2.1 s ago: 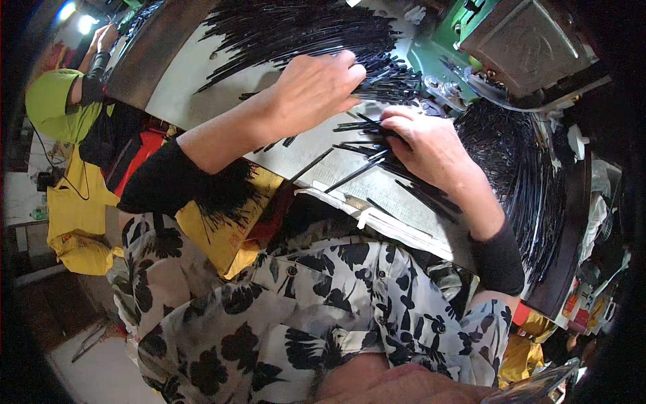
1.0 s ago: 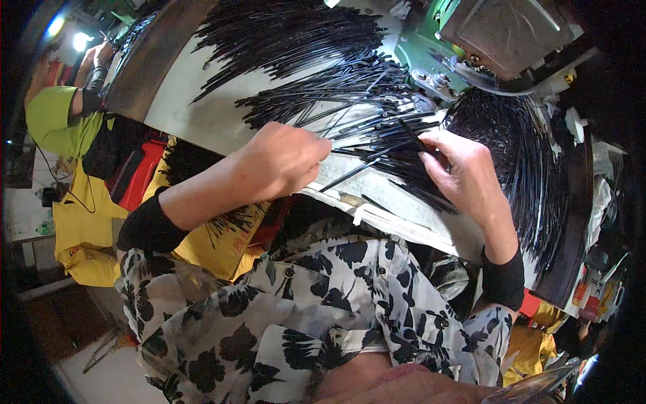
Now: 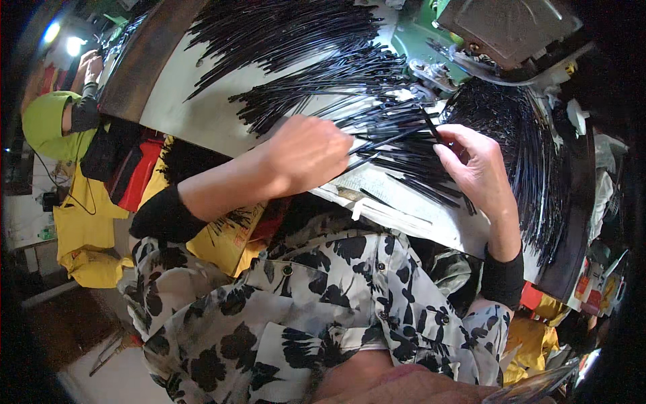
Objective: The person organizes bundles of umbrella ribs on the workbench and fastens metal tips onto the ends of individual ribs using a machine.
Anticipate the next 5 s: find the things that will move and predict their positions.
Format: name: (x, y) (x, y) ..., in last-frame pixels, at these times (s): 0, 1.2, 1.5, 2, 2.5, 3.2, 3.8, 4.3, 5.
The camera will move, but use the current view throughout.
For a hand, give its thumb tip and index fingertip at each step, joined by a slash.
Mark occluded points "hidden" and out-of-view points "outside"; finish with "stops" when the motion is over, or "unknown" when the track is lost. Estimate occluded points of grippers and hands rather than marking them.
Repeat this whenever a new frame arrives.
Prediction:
folded black umbrella rib assembly: (442, 143) (416, 193) (419, 191) (444, 157) (441, 149) (443, 148) (446, 134) (446, 136) (435, 139)
long thin black umbrella rib: hidden hidden hidden (354, 116) (363, 120) (362, 120) (360, 109) (362, 108) (374, 111)
left hand: (342, 158)/(328, 156) (371, 111)/(361, 108) (368, 110)/(363, 104) (420, 77)/(420, 76) (427, 77)/(427, 78) (435, 76)/(431, 73) (435, 66)/(434, 62) (436, 64)/(435, 59) (437, 65)/(421, 75)
right hand: (441, 150)/(441, 130) (408, 185)/(400, 172) (409, 182)/(403, 170) (437, 128)/(432, 109) (436, 118)/(430, 100) (441, 109)/(432, 98) (448, 89)/(439, 86) (449, 85)/(439, 85) (439, 100)/(437, 104)

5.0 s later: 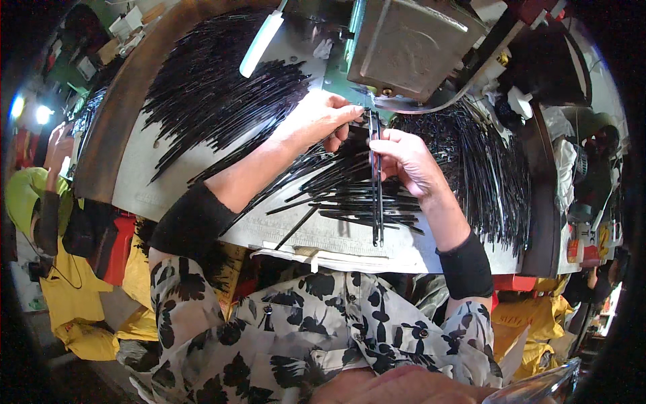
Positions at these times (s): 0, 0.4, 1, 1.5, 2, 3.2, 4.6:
long thin black umbrella rib: (318, 167) (328, 182) (335, 185) (332, 179) (347, 194) hidden hidden
left hand: (365, 111)/(355, 123) (369, 108)/(364, 120) (367, 118)/(363, 128) (368, 113)/(361, 128) (368, 119)/(358, 127) (351, 150)/(346, 142) (350, 151)/(344, 147)
right hand: (373, 143)/(373, 146) (376, 141)/(373, 142) (374, 136)/(370, 136) (372, 129)/(367, 132) (366, 136)/(355, 141) (497, 163)/(506, 148) (450, 161)/(449, 156)

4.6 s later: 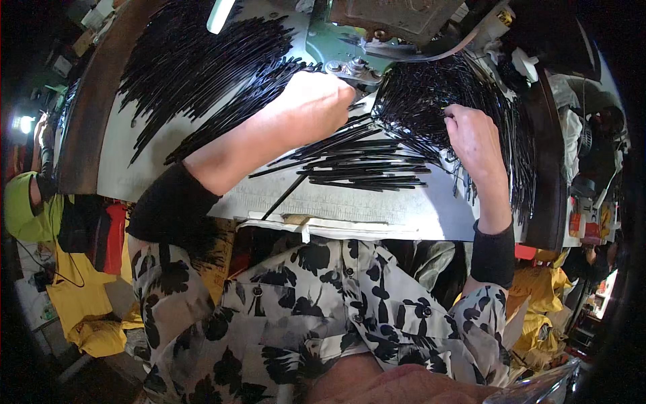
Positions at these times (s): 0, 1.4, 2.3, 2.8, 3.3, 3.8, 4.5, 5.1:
folded black umbrella rib assembly: hidden (380, 117) (378, 108) (375, 84) (392, 96) (385, 114) (390, 115) (384, 114)
left hand: (341, 108)/(334, 104) (334, 118)/(328, 114) (345, 93)/(340, 85) (351, 72)/(345, 66) (362, 74)/(353, 93) (275, 97)/(258, 76) (249, 103)/(243, 100) (156, 123)/(157, 113)
right hand: (452, 119)/(452, 114) (395, 117)/(388, 114) (382, 102)/(372, 96) (382, 82)/(372, 77) (411, 72)/(402, 69) (412, 77)/(399, 74) (411, 81)/(401, 78) (403, 78)/(391, 76)

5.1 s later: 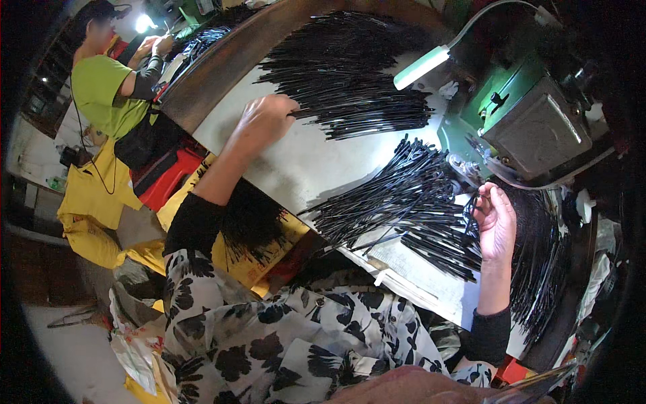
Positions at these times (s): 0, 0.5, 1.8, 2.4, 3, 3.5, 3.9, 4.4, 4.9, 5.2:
folded black umbrella rib assembly: (471, 212) (471, 214) (466, 196) (465, 197) (457, 192) (476, 186) (480, 172) stops
bundle of thin black umbrella ribs: (358, 119) (376, 120) (371, 199) stops
left hand: (290, 116)/(294, 108) (371, 110)/(366, 99) (471, 166)/(473, 161) (472, 168)/(472, 160) (471, 171)/(460, 174) (464, 189)/(449, 192) (468, 160)/(452, 168) (468, 154)/(456, 163) (472, 158)/(459, 165) (464, 151)/(452, 158)
right hand: (497, 190)/(489, 185) (500, 189)/(490, 183) (469, 192)/(459, 183) (467, 193)/(458, 185) (453, 210)/(446, 210) (486, 190)/(478, 181) (503, 185)/(494, 179) (504, 184)/(497, 178) (503, 185)/(495, 177) (522, 203)/(527, 191)

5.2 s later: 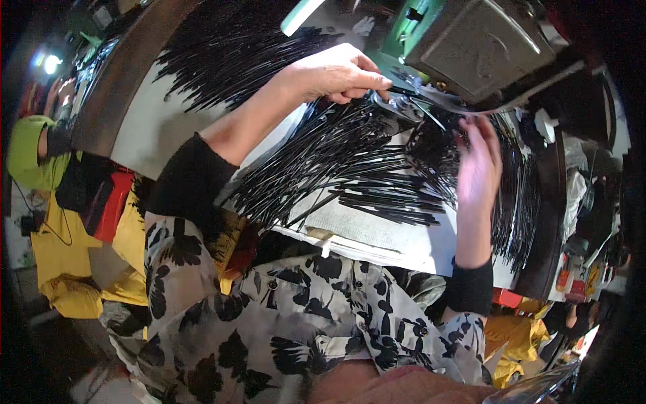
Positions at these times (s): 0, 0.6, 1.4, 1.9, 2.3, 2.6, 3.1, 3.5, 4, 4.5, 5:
folded black umbrella rib assembly: (416, 101) (408, 120) (414, 127) (403, 139) (384, 154) (415, 147) (414, 170) (405, 172) stops
left hand: (392, 86)/(381, 97) (401, 106)/(386, 119) (399, 115)/(386, 128) (380, 129)/(367, 143) (337, 116)/(334, 123) (325, 117)/(324, 107) (356, 104)/(353, 99) (397, 106)/(396, 100) (404, 109)/(404, 100) (410, 104)/(408, 94) (411, 106)/(397, 113)
right hand: (476, 133)/(480, 119) (339, 62)/(345, 45) (266, 88)/(265, 63) (423, 216)/(441, 202) (406, 184)/(403, 167) (418, 170)/(409, 168) (410, 158)/(398, 153) (402, 158)/(396, 144) (403, 152)/(399, 141) (408, 141)/(402, 135) (409, 136)/(404, 135)

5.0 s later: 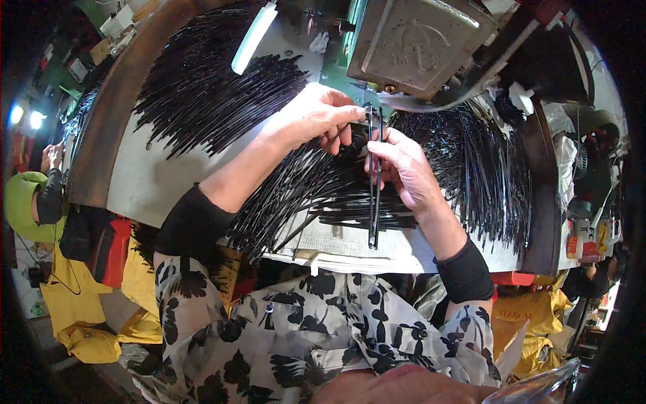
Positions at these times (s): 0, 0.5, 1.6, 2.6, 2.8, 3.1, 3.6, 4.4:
folded black umbrella rib assembly: (374, 177) (379, 174) (406, 171) hidden hidden hidden hidden hidden
long thin black umbrella rib: (323, 182) (325, 184) (322, 190) (311, 213) (315, 204) (303, 212) (315, 200) (313, 198)
left hand: (369, 115)/(359, 124) (372, 114)/(362, 129) (378, 122)/(362, 129) (360, 174)/(355, 166) (362, 173)/(357, 169) (359, 169)/(355, 165) (370, 157)/(366, 154) (381, 157)/(375, 154)
right hand: (373, 144)/(370, 144) (376, 134)/(372, 131) (400, 143)/(386, 142) (415, 159)/(413, 152) (419, 159)/(419, 151) (425, 148)/(425, 139) (423, 161)/(421, 155) (394, 151)/(388, 153)

